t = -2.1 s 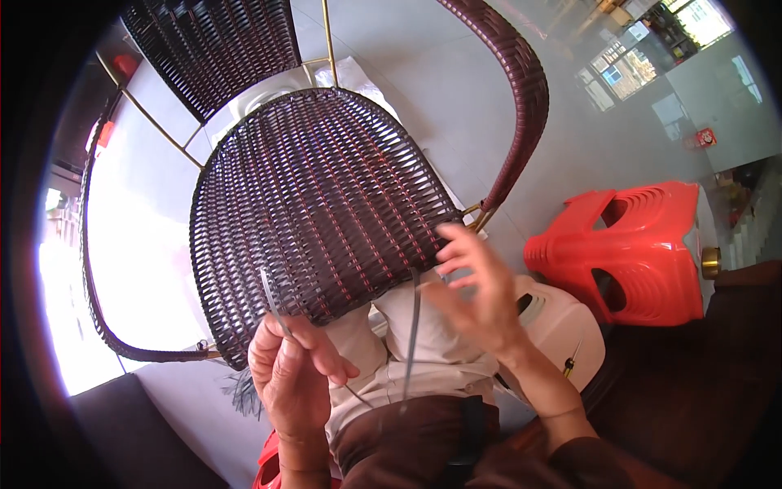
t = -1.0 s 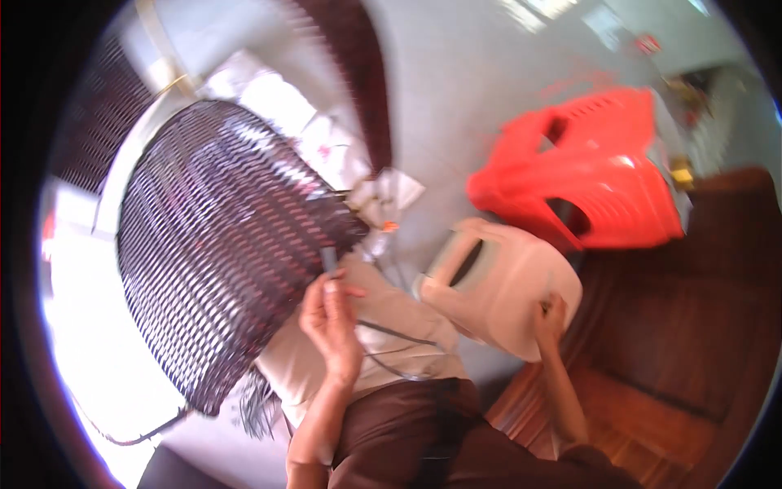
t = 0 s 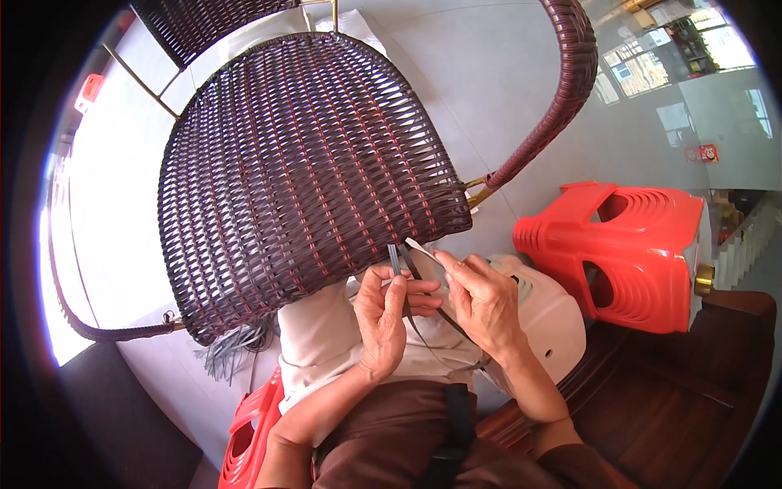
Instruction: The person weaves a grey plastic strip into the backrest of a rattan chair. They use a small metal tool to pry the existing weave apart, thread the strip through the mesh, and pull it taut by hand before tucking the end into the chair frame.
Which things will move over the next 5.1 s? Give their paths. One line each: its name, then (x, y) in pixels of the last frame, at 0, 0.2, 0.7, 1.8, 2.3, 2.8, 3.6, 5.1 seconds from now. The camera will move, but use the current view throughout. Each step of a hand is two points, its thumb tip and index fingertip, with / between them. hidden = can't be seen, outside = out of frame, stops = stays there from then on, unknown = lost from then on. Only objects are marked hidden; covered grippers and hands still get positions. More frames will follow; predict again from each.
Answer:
grey plastic weaving strip: (470, 364) (464, 368) (451, 380) (422, 354) (478, 370) (498, 366) (439, 339) (459, 317)
small screwdriver with yellow-black handle: (442, 262) (439, 263) (431, 262) (428, 267) (446, 262) (434, 252) (420, 257) (444, 232)
left hand: (396, 275)/(405, 273) (398, 275)/(406, 272) (401, 269)/(408, 275) (397, 253)/(406, 265) (401, 256)/(412, 264) (407, 257)/(419, 264) (410, 255)/(418, 258) (408, 259)/(411, 258)
right hand: (452, 280)/(440, 251) (449, 283)/(438, 254) (439, 283)/(431, 252) (433, 277)/(429, 253) (458, 273)/(448, 250) (458, 267)/(442, 241) (434, 262)/(433, 242) (438, 231)/(437, 216)

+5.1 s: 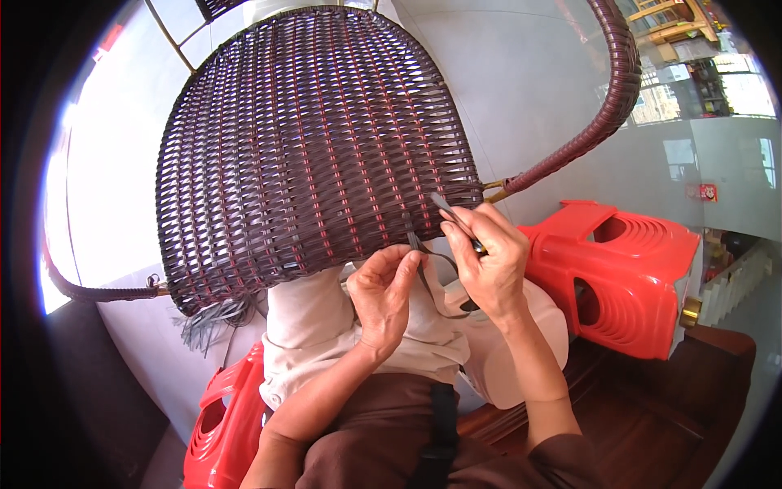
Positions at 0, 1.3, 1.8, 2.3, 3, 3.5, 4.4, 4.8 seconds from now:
grey plastic weaving strip: (457, 315) (475, 347) (479, 345) (480, 334) (485, 335) (489, 335) (476, 313) (473, 315)
small screwdriver with yellow-black handle: (466, 229) (454, 220) (448, 217) (450, 217) (444, 212) (439, 212) (438, 218) (466, 220)
right hand: (450, 226)/(452, 211) (480, 232)/(459, 208) (476, 233)/(453, 208) (483, 227)/(453, 206) (472, 219)/(448, 201) (460, 215)/(437, 204) (464, 219)/(442, 211) (486, 234)/(468, 214)

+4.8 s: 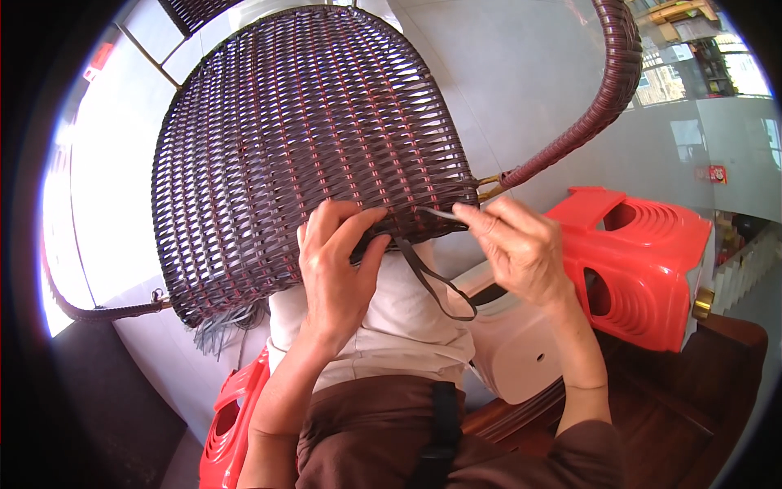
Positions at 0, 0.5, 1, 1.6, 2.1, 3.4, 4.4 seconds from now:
grey plastic weaving strip: (470, 318) (466, 322) (463, 348) (464, 347) (449, 347) (436, 348) (414, 291)
small screwdriver with yellow-black handle: (459, 219) (463, 245) (449, 240) (441, 234) (428, 242) (419, 234) (416, 238)
left hand: (379, 243)/(375, 224) (406, 266)/(405, 255) (397, 256)/(403, 255) (394, 251)/(401, 251) (395, 251)/(401, 253) stops
right hand: (482, 232)/(461, 213) (452, 249)/(457, 231) (444, 243)/(447, 234) (465, 253)/(442, 224) (440, 252)/(431, 224) (432, 266)/(417, 228) (425, 261)/(418, 231)

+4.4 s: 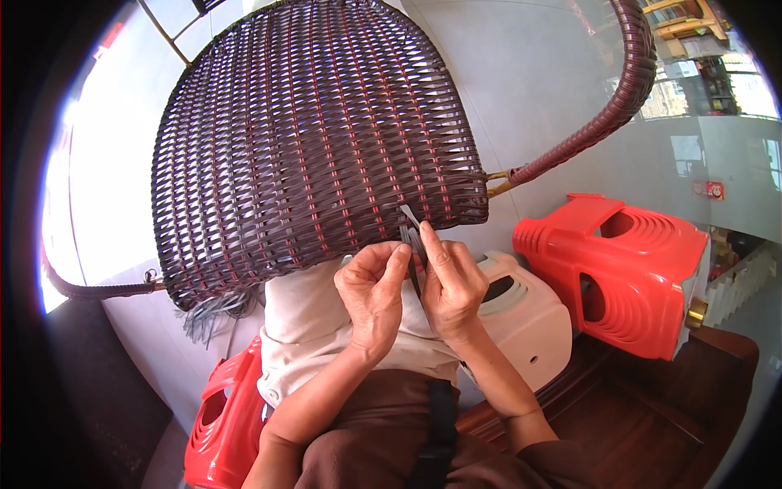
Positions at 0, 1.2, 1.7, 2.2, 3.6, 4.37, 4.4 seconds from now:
grey plastic weaving strip: (417, 284) (427, 321) (422, 272) (438, 341) (403, 194) (404, 199) (401, 201)
small screwdriver with yellow-black handle: (422, 230) (421, 230) (422, 227) (474, 267) (551, 313) (546, 365) (546, 368)
left hand: (403, 248)/(408, 247) (405, 248)/(410, 247) (404, 240)/(411, 239) (376, 205)/(377, 184) unknown
right hand: (428, 254)/(425, 223) (429, 254)/(425, 221) (441, 251)/(431, 220) (469, 268)/(472, 246) (541, 302)/(552, 283) (466, 268)/(485, 241) (466, 267)/(481, 245)

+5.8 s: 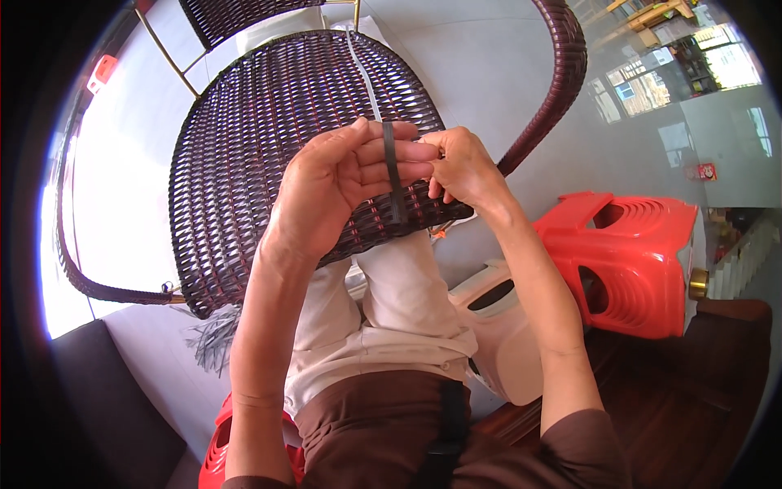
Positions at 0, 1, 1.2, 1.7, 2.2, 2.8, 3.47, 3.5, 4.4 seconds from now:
grey plastic weaving strip: (391, 159) (400, 219) (399, 219) (402, 192) (383, 121) (376, 127) (384, 115) (384, 115) (374, 109)
left hand: (355, 120)/(410, 130) (400, 321)/(417, 324) (402, 324)/(417, 326) (433, 283)/(449, 279) (418, 259)/(427, 253) (414, 253)/(420, 240) (416, 264)/(414, 241) (414, 265)/(413, 241) (390, 177)/(376, 178)
right hand: (421, 157)/(417, 173) (373, 131)/(381, 125) (371, 149)/(375, 150) (412, 81)/(398, 108) outside/(346, 5) (398, 108)/(399, 123) (377, 140)/(391, 152) (377, 136)/(390, 149) (361, 84)/(369, 97)

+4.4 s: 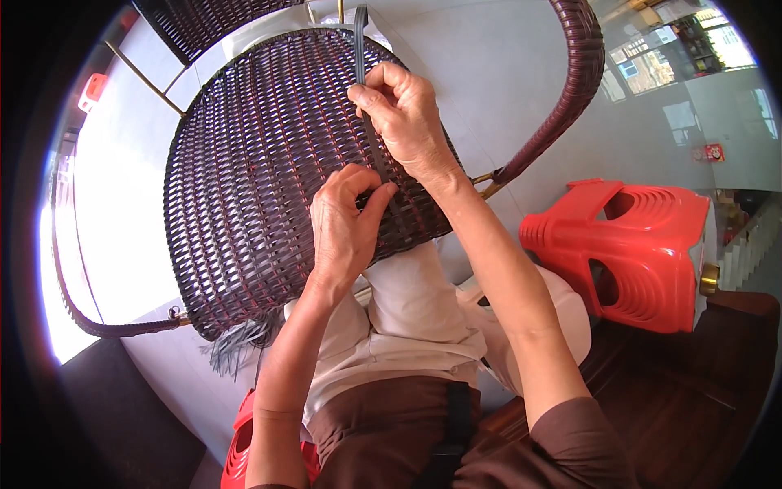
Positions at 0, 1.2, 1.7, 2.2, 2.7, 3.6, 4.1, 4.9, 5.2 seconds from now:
grey plastic weaving strip: (365, 116) (530, 214) (682, 260) (678, 182) (665, 178) (391, 389) (427, 390) (434, 347) (444, 313)
small screwdriver with yellow-black handle: hidden hidden (553, 346) (553, 346) (553, 346) (553, 346) (553, 346) (549, 348) (550, 298)
left hand: (388, 187)/(374, 188) (302, 201)/(315, 187) (282, 194)/(306, 187) (467, 210)/(475, 194) (440, 301)/(447, 293) (344, 280)/(366, 290) (366, 222)/(388, 229) (367, 226)/(386, 226) (385, 233)/(405, 235)
right hand: (349, 90)/(359, 103) (671, 193)/(637, 205) unknown

